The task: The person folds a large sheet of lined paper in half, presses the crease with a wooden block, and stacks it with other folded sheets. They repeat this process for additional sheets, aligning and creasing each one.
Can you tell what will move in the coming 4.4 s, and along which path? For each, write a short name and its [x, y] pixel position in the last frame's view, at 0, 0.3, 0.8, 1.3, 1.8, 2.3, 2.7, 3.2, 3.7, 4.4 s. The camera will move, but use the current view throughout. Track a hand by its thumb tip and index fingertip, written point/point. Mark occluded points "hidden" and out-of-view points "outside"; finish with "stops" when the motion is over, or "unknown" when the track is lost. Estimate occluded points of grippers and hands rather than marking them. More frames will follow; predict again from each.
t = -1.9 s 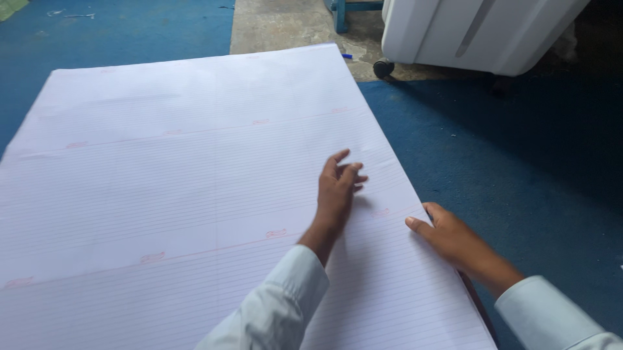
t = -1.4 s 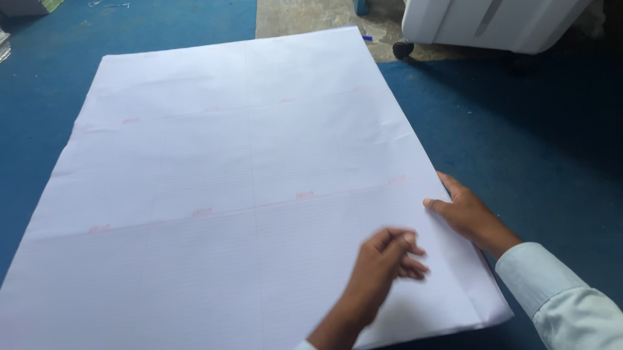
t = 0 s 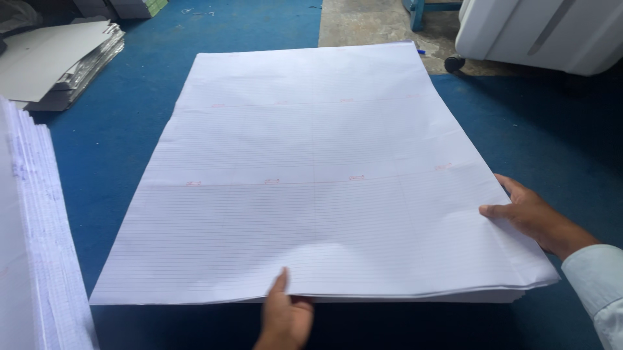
bunch of large lined paper sheets: [313, 151] [314, 153] [312, 151] [309, 154] [311, 152] [319, 148] [326, 148] [327, 147] [328, 145] [334, 146]
left hand: [281, 269]/[293, 268] [202, 263]/[213, 265] [111, 262]/[119, 274] [103, 258]/[105, 265] [115, 219]/[102, 239] [142, 177]/[135, 184] [156, 154]/[151, 157] [147, 164]/[150, 167] [165, 152]/[155, 155] [190, 124]/[169, 127]
right hand: [481, 210]/[495, 179] [480, 213]/[497, 185] [477, 214]/[497, 203] [478, 211]/[497, 207] [482, 186]/[495, 179] [486, 156]/[493, 156] [488, 136]/[490, 137] [485, 131]/[487, 136] [471, 126]/[485, 124] [450, 88]/[468, 92]

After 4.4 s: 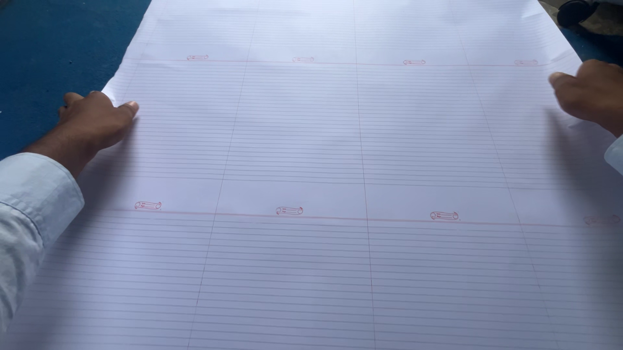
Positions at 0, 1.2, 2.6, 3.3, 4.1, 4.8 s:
bunch of large lined paper sheets: [362, 156] [347, 153] outside outside [317, 171] [349, 165]
left hand: [130, 105]/[98, 108] [102, 33]/[89, 46] unknown
right hand: [555, 75]/[580, 84] [565, 16]/[573, 14] outside outside outside [574, 69]/[592, 67]

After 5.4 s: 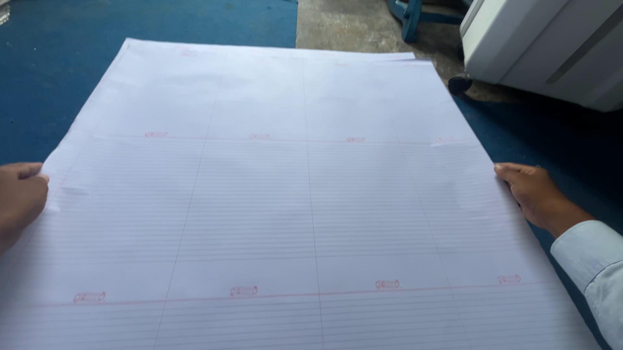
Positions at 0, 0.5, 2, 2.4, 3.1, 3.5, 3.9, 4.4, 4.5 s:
bunch of large lined paper sheets: [312, 214] [314, 214] [311, 220] [319, 207] [339, 216] [347, 218] [345, 223] [351, 219] [351, 219]
left hand: [43, 178]/[41, 169] [43, 191]/[34, 180] unknown
right hand: [498, 166]/[491, 171] [495, 173]/[491, 173] [553, 287]/[547, 293] [554, 257]/[552, 261] [591, 244]/[601, 248] [565, 224]/[574, 225] [505, 208]/[513, 210] [502, 203]/[507, 202] [501, 205]/[506, 205]

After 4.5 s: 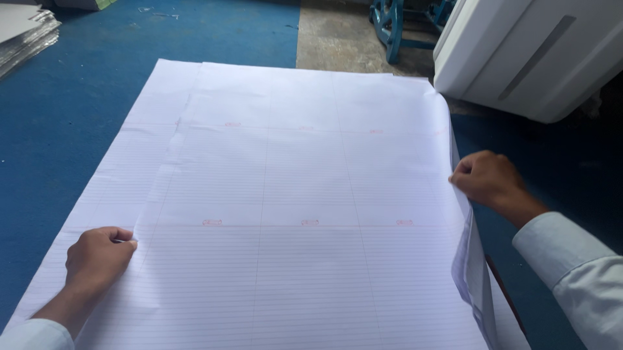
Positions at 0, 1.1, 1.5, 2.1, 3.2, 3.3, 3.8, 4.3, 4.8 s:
bunch of large lined paper sheets: [350, 187] [349, 182] [347, 182] [326, 177] [310, 182] [311, 184] [301, 180] [288, 184] [288, 181]
left hand: [133, 244]/[129, 243] [145, 236]/[144, 231] [176, 228]/[174, 223] [183, 227]/[181, 222] [251, 199]/[244, 205] [247, 200]/[239, 204] [213, 201]/[206, 202] [195, 200]/[187, 200] [189, 200]/[183, 202]
right hand: [455, 179]/[459, 180] [430, 167]/[436, 167] [394, 174]/[397, 175] [318, 206]/[318, 213] [254, 212]/[264, 222] [270, 210]/[275, 213] [348, 194]/[373, 168] [340, 203]/[368, 176] [344, 198]/[365, 178]

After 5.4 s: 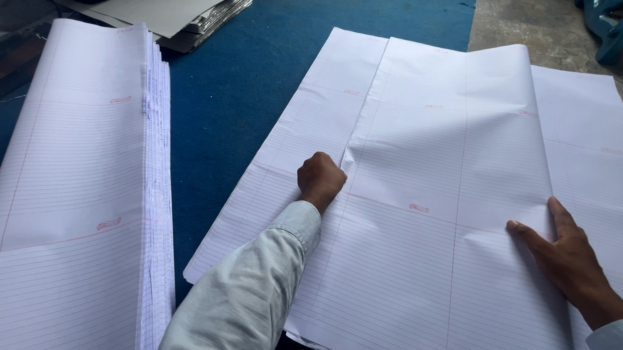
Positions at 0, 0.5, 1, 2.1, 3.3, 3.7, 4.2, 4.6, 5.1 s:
bunch of large lined paper sheets: [446, 185] [450, 182] [452, 181] [450, 187] [455, 194] [457, 200] [460, 198] [458, 196] [457, 201]
dark wooden block: hidden hidden hidden hidden hidden hidden outside outside [600, 214]
left hand: [343, 176]/[334, 176] [346, 179]/[340, 180] [347, 178]/[342, 179] [334, 176]/[335, 179] [351, 187]/[345, 187] [374, 194]/[351, 187] [375, 192]/[360, 174] [369, 191]/[365, 176] [392, 177]/[367, 154]
right hand: [512, 226]/[561, 211] [513, 223]/[560, 217] [514, 222]/[561, 219] [512, 229]/[540, 204] [600, 280]/[598, 264] outside outside outside [586, 219]/[586, 190]

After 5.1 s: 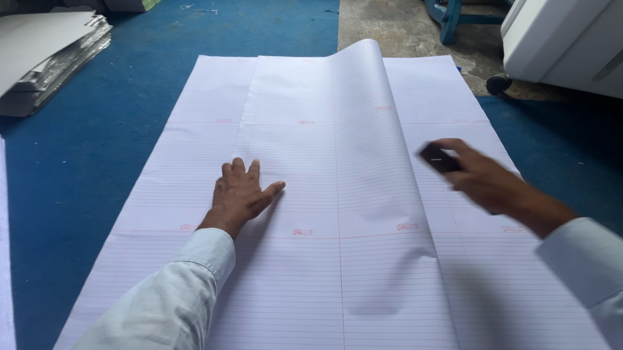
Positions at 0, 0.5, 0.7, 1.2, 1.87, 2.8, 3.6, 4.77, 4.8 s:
bunch of large lined paper sheets: [329, 194] [329, 194] [329, 194] [332, 192] [330, 187] [335, 166] stops
dark wooden block: [456, 170] [395, 226] [396, 229] [408, 215] [404, 151] [400, 95] [399, 70] [395, 66] [393, 66]
left hand: [282, 186]/[254, 168] [288, 182]/[254, 157] [288, 183]/[261, 155] [287, 185]/[265, 157] [286, 183]/[264, 156] [288, 198]/[269, 160] [266, 218]/[263, 187] [260, 224]/[258, 192] [266, 223]/[261, 190]
right hand: [446, 179]/[442, 152] [398, 232]/[381, 209] [404, 240]/[385, 212] [412, 224]/[400, 199] [408, 159]/[398, 140] [404, 103]/[398, 86] [400, 76]/[402, 62] [397, 73]/[397, 57] [396, 73]/[395, 57]

